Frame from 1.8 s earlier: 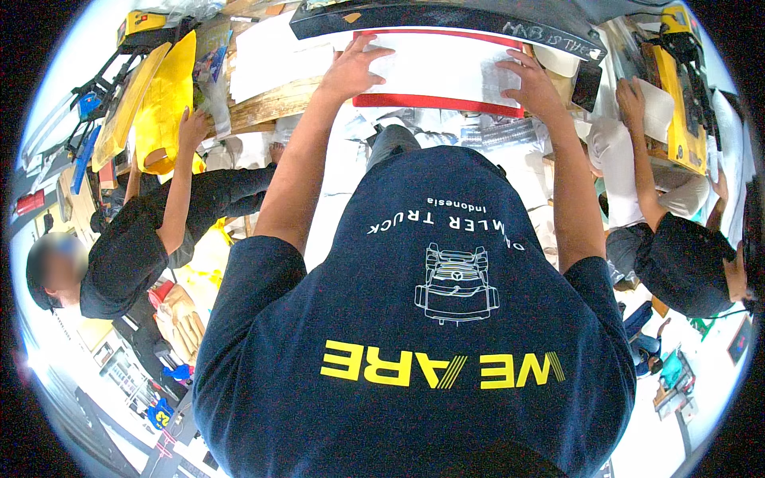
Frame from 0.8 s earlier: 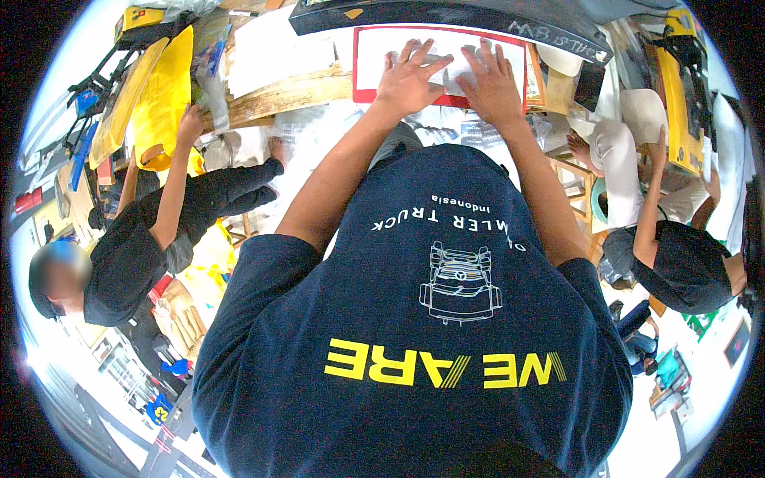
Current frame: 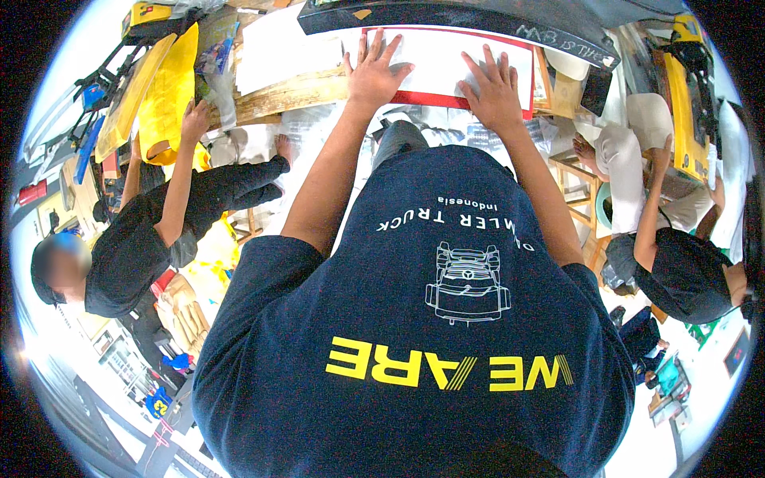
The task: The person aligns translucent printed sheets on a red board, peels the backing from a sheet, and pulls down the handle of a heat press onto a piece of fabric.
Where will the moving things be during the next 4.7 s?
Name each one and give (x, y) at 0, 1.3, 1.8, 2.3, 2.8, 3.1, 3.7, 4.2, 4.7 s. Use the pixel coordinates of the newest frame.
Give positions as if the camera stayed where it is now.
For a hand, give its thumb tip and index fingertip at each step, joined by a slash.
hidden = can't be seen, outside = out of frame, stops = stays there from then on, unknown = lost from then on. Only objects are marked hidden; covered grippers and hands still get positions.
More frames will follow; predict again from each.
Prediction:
left hand: (413, 68)/(403, 38) (429, 84)/(433, 65) (426, 76)/(441, 60) (402, 59)/(409, 47) (305, 77)/(308, 52) (299, 71)/(306, 49) (297, 75)/(301, 50) (296, 76)/(299, 51) (283, 77)/(280, 50)
right hand: (462, 83)/(467, 54) (488, 86)/(489, 65) (488, 77)/(491, 58) (494, 76)/(503, 60) (423, 99)/(426, 85) (386, 102)/(386, 90) (378, 117)/(377, 103) (404, 138)/(408, 126) (390, 133)/(391, 119)

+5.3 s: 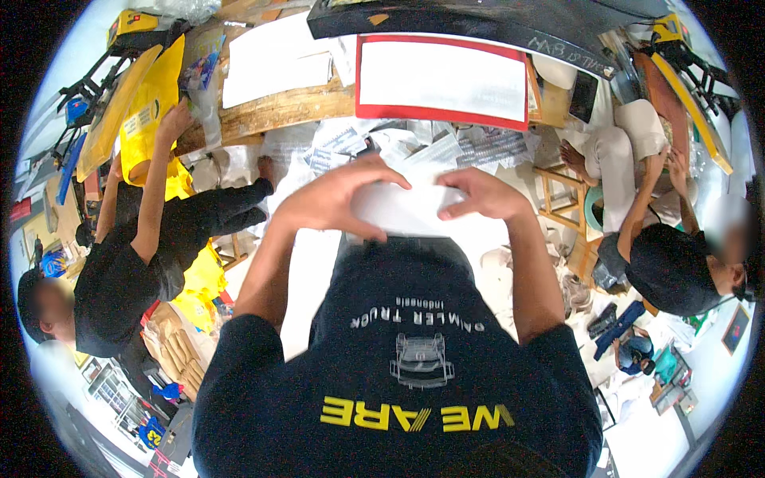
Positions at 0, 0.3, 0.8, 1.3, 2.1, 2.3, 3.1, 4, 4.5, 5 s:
white fabric strip: (412, 210) (431, 184) (443, 24) (446, 10) hidden hidden (452, 21) stops
white fabric strip: hidden hidden hidden hidden (364, 122) (395, 145) (441, 107) hidden hidden hidden
left hand: (378, 235)/(408, 189) (360, 195)/(366, 172) (363, 7)/(361, 4) outside (323, 55)/(331, 55) (399, 132)/(387, 120) (334, 152)/(328, 128) outside outside (373, 12)/(360, 8)
right hand: (441, 221)/(438, 203) (503, 182)/(508, 171) (528, 31)/(534, 20) (534, 18)/(545, 11) (469, 180)/(423, 131) (411, 168)/(415, 156) (514, 98)/(508, 94) (528, 9)/(535, 6) (521, 25)/(525, 21) (513, 25)/(514, 21)

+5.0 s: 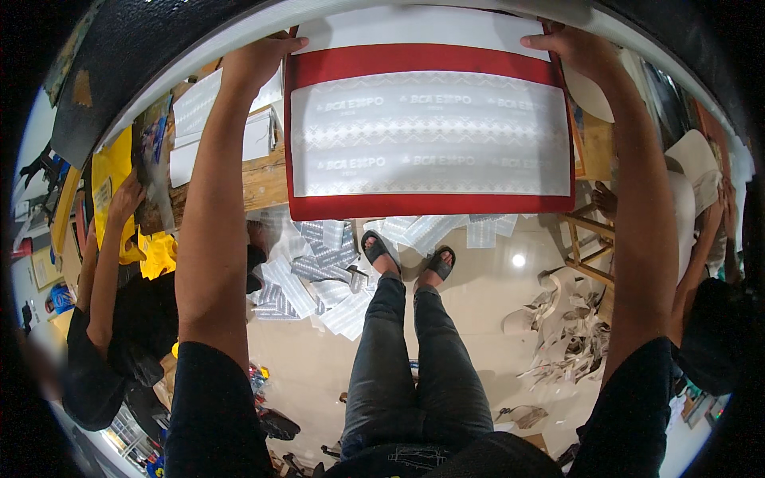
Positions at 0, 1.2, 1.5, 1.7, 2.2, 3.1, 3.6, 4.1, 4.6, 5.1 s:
left hand: (309, 39)/(295, 37) (326, 52)/(323, 39) (308, 64)/(305, 54) (309, 62)/(306, 51) (303, 37)/(304, 29) (307, 33)/(304, 18) outside (282, 17)/(271, 5) (288, 16)/(278, 10) (295, 19)/(282, 12)
right hand: (527, 23)/(526, 17) (574, 21)/(562, 18) (544, 38)/(547, 40) (548, 37)/(554, 38) (548, 44)/(552, 39) (544, 28)/(547, 18) unknown

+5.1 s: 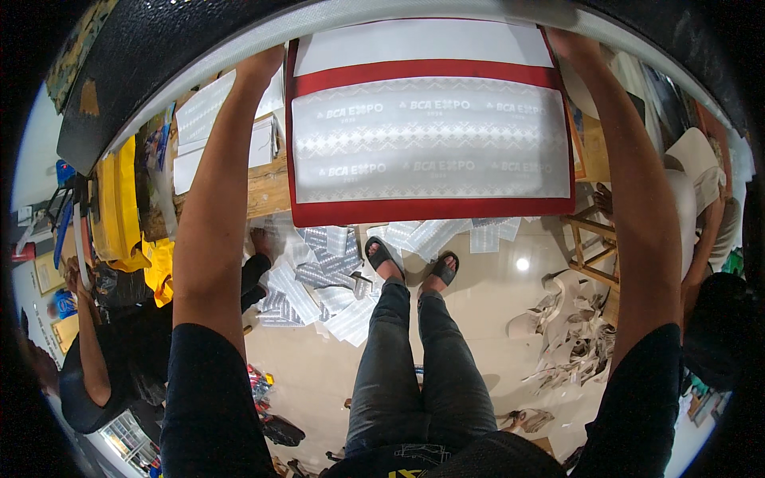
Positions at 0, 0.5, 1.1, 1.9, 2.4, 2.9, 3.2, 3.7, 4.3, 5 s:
left hand: (297, 26)/(284, 19) (305, 22)/(292, 14) (311, 20)/(290, 11) (315, 16)/(295, 11) (362, 36)/(353, 17) (330, 43)/(317, 27) (318, 51)/(304, 37) (311, 53)/(307, 40) (315, 55)/(297, 51) (310, 50)/(306, 36)

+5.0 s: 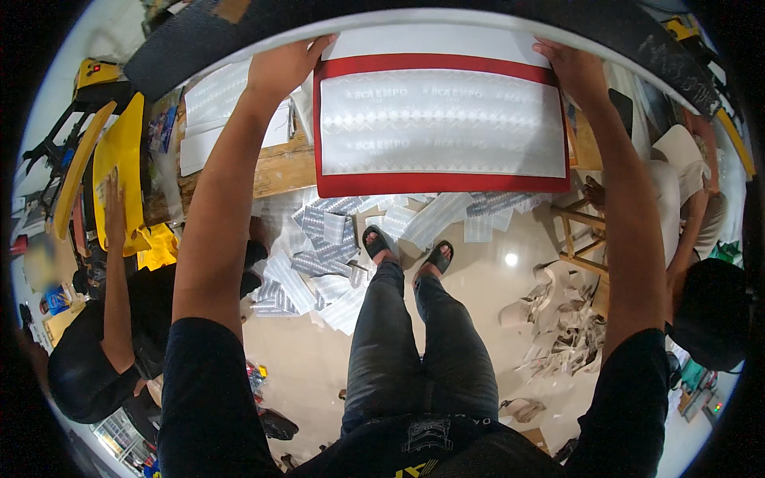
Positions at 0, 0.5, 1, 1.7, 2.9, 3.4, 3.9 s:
translucent printed transfer sheet: (215, 99) (215, 99) (215, 99) (261, 88) (133, 211) (295, 321) (420, 282)
left hand: (330, 39)/(325, 26) (341, 56)/(341, 32) (314, 37)/(308, 23) (209, 81)/(204, 76) (165, 244)/(168, 230) (169, 246)/(169, 233) (314, 283)/(302, 241)
right hand: (538, 47)/(540, 36) (565, 66)/(569, 56) (585, 82)/(589, 77) (600, 272)/(604, 259) (311, 329)/(306, 248) (445, 318)/(437, 287) (535, 297)/(527, 252)

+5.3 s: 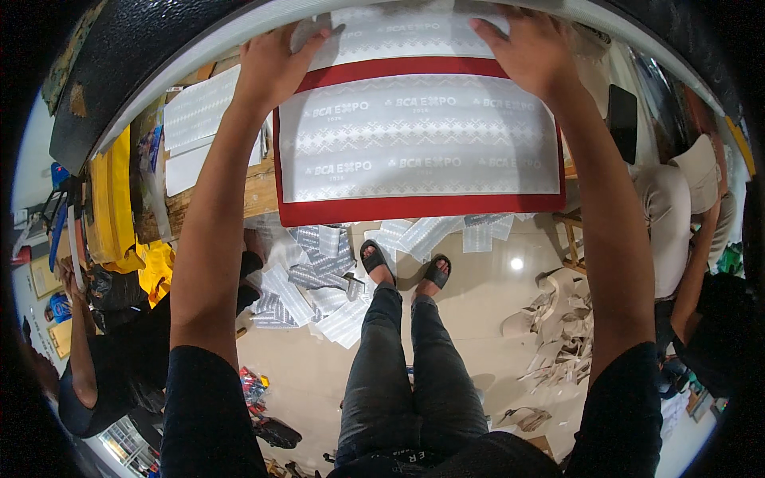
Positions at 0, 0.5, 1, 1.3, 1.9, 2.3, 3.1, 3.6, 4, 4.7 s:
translucent printed transfer sheet: (406, 33) (418, 36) (419, 33) stops
left hand: (319, 38)/(308, 12) (341, 50)/(328, 18) (341, 49)/(328, 15) (346, 45)/(324, 9) (341, 44)/(319, 11) (342, 43)/(325, 11) (339, 43)/(330, 13) (314, 51)/(340, 43) (311, 49)/(337, 41) (335, 42)/(332, 13)
right hand: (494, 23)/(492, 14) (515, 9)/outside outside (536, 0)/outside unknown

